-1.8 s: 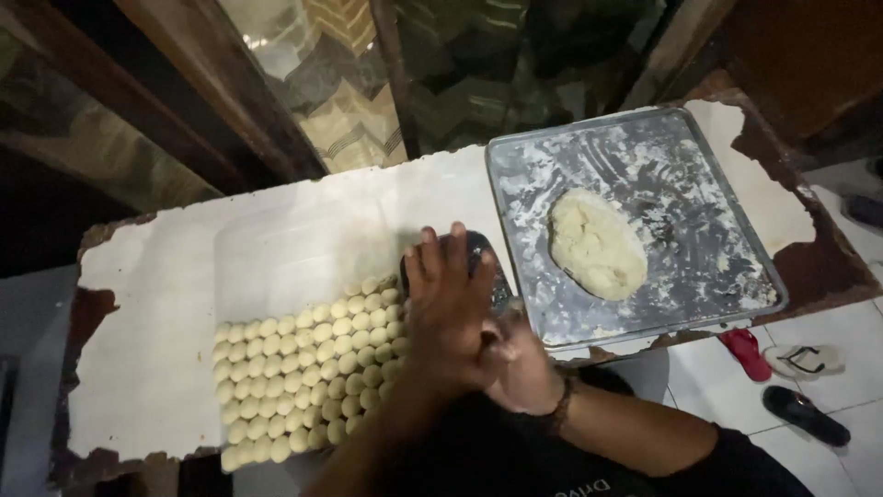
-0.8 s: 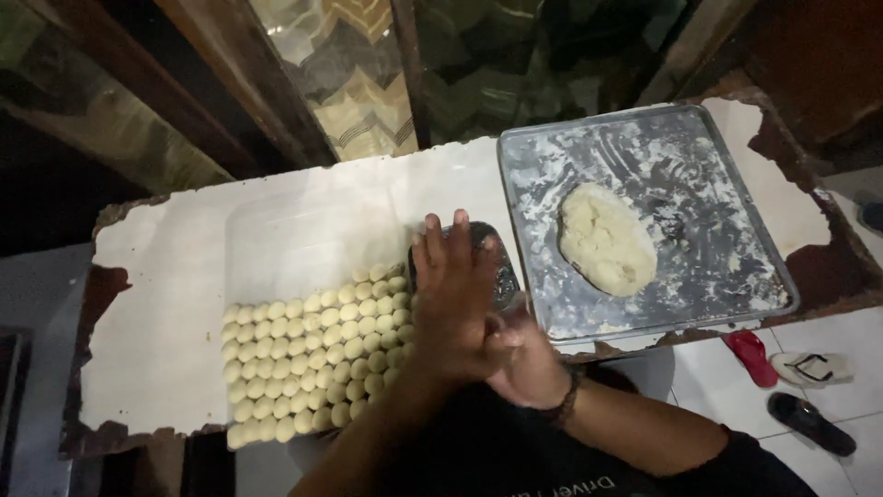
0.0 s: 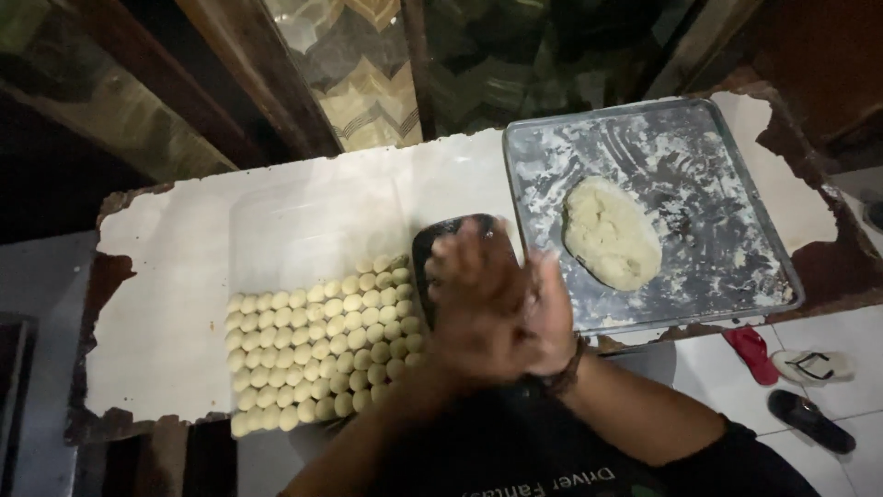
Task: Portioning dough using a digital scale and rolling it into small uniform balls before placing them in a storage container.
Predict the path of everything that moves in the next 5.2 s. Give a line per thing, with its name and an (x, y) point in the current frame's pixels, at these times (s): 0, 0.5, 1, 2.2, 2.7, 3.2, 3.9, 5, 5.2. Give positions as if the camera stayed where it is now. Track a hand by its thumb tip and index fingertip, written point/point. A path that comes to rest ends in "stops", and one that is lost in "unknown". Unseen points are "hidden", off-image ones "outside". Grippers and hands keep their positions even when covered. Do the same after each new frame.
left hand: (545, 349)/(528, 255) (534, 333)/(514, 257) (536, 327)/(513, 240) (423, 277)/(426, 266) (347, 272)/(338, 277) (349, 269)/(349, 257) (382, 275)/(374, 262) (413, 301)/(404, 285) (407, 303)/(400, 285)
right hand: (522, 284)/(475, 268) (501, 277)/(457, 267) (506, 281)/(465, 279) (521, 295)/(497, 271) (606, 260)/(597, 248) (683, 251)/(683, 244) (647, 270)/(642, 257) (612, 275)/(616, 260) (625, 268)/(628, 251)

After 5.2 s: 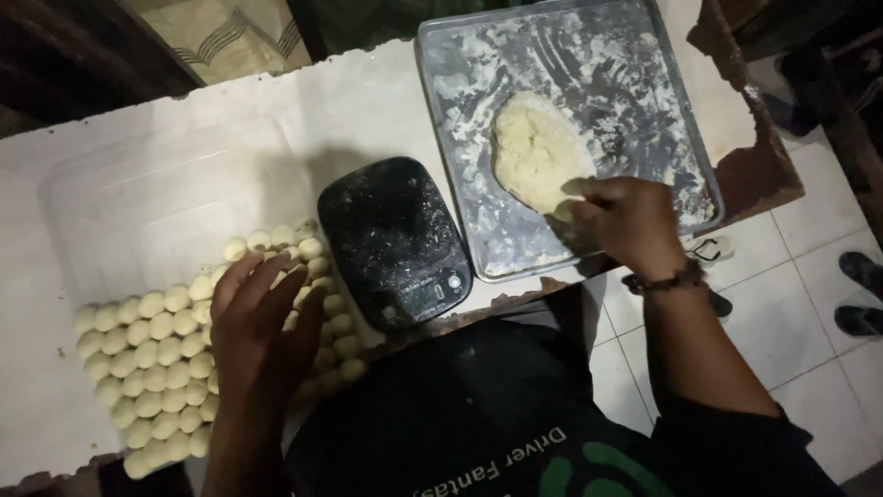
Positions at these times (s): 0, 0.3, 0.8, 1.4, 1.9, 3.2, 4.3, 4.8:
small pale dough piece: hidden hidden (625, 173) (385, 250) (383, 255) (374, 254) stops
left hand: (320, 290)/(306, 271) (322, 289)/(311, 272) (321, 290)/(307, 276) (338, 305)/(331, 308) (359, 306)/(343, 294) (353, 304)/(344, 290) (351, 316)/(344, 315) (361, 311)/(346, 301)
right hand: (567, 206)/(570, 187) (567, 195)/(570, 189) (596, 176)/(606, 165) (399, 243)/(385, 235) (406, 249)/(386, 246) (560, 190)/(567, 199) (392, 250)/(384, 243) (406, 246)/(383, 244)

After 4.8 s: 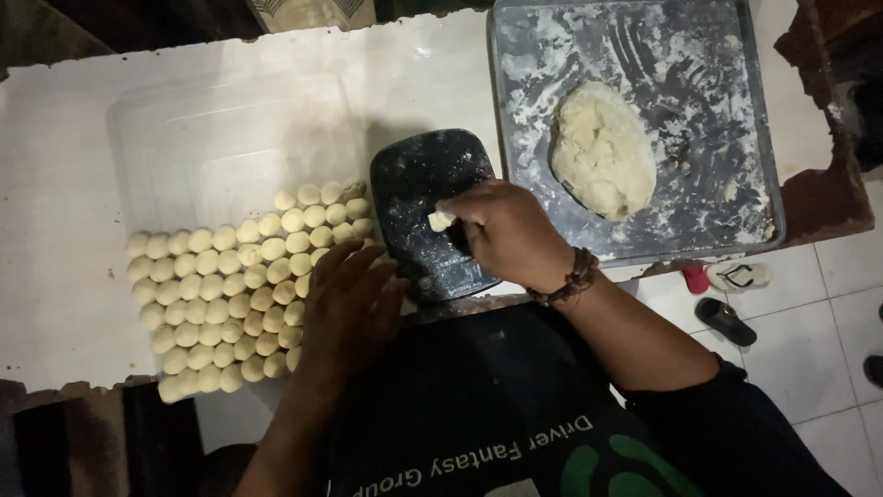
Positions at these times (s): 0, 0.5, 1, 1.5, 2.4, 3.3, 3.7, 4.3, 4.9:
right hand: (462, 218)/(440, 213) (493, 206)/(488, 196) (508, 196)/(498, 189) (644, 149)/(640, 132) (567, 182)/(568, 169) (454, 218)/(444, 219) (479, 204)/(477, 186) (487, 198)/(470, 190) (597, 163)/(595, 160)

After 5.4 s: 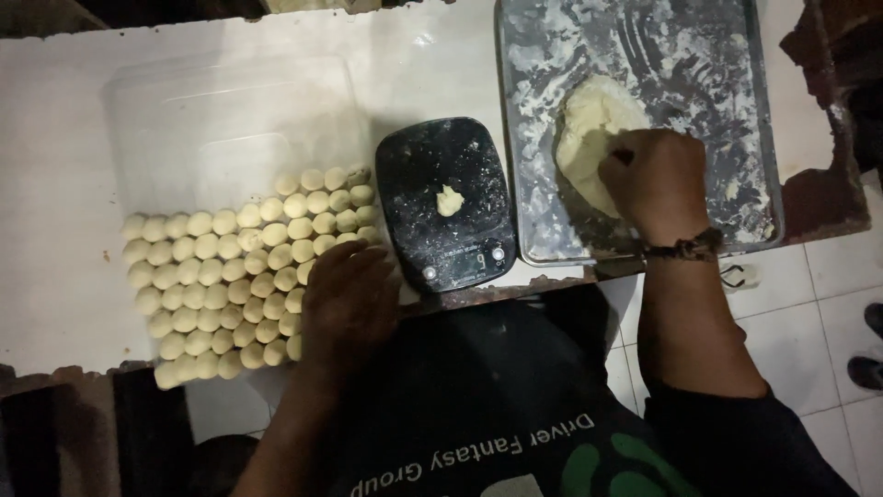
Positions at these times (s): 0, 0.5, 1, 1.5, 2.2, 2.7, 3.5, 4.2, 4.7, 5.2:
small pale dough piece: (448, 202) (448, 202) (448, 202) (448, 202) (448, 202) (448, 202) hidden hidden (443, 224) hidden
left hand: (403, 281)/(399, 265) (393, 282)/(392, 262) (400, 283)/(392, 270) (406, 273)/(396, 262) (402, 269)/(393, 262) (406, 269)/(397, 260) (405, 278)/(394, 263) (429, 297)/(425, 277) (440, 284)/(438, 270) (439, 274)/(431, 260)
right hand: (611, 156)/(607, 152) (609, 155)/(611, 143) (452, 196)/(446, 187) (462, 200)/(448, 198) (501, 174)/(508, 151) (506, 174)/(496, 167) (454, 222)/(441, 204) (448, 235)/(435, 219) (452, 227)/(444, 220) (453, 211)/(451, 217)

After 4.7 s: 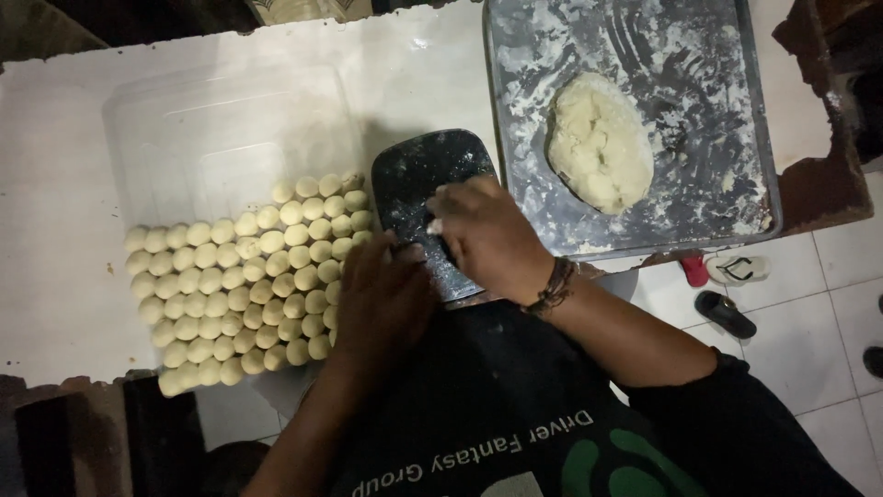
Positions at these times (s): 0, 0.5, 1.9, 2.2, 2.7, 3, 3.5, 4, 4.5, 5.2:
small pale dough piece: (435, 226) hidden (479, 229) (479, 261) (479, 261) (479, 261) (480, 261) (481, 261) (471, 259) hidden
left hand: (436, 286)/(432, 272) (434, 276)/(425, 263) (428, 268)/(430, 257) (464, 288)/(452, 247) (478, 287)/(461, 243) (482, 293)/(464, 241) (476, 284)/(461, 241) (462, 295)/(450, 243) (467, 264)/(470, 221) (491, 224)/(508, 169)
right hand: (446, 229)/(437, 223) (445, 213)/(444, 219) (471, 240)/(470, 222) (479, 269)/(480, 264) (473, 281)/(476, 282) (482, 274)/(478, 266) (475, 285)/(482, 288) (483, 274)/(488, 275) (469, 269)/(478, 256) (481, 253)/(454, 245)

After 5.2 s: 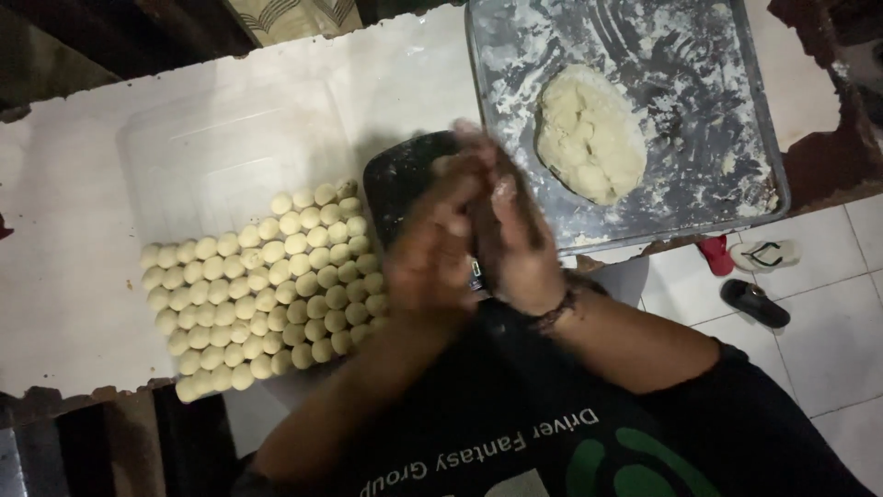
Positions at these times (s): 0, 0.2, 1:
left hand: (454, 217)/(470, 163) (481, 261)/(484, 174) (502, 310)/(472, 183)
right hand: (453, 247)/(431, 241) (475, 263)/(453, 270) (512, 255)/(463, 256)

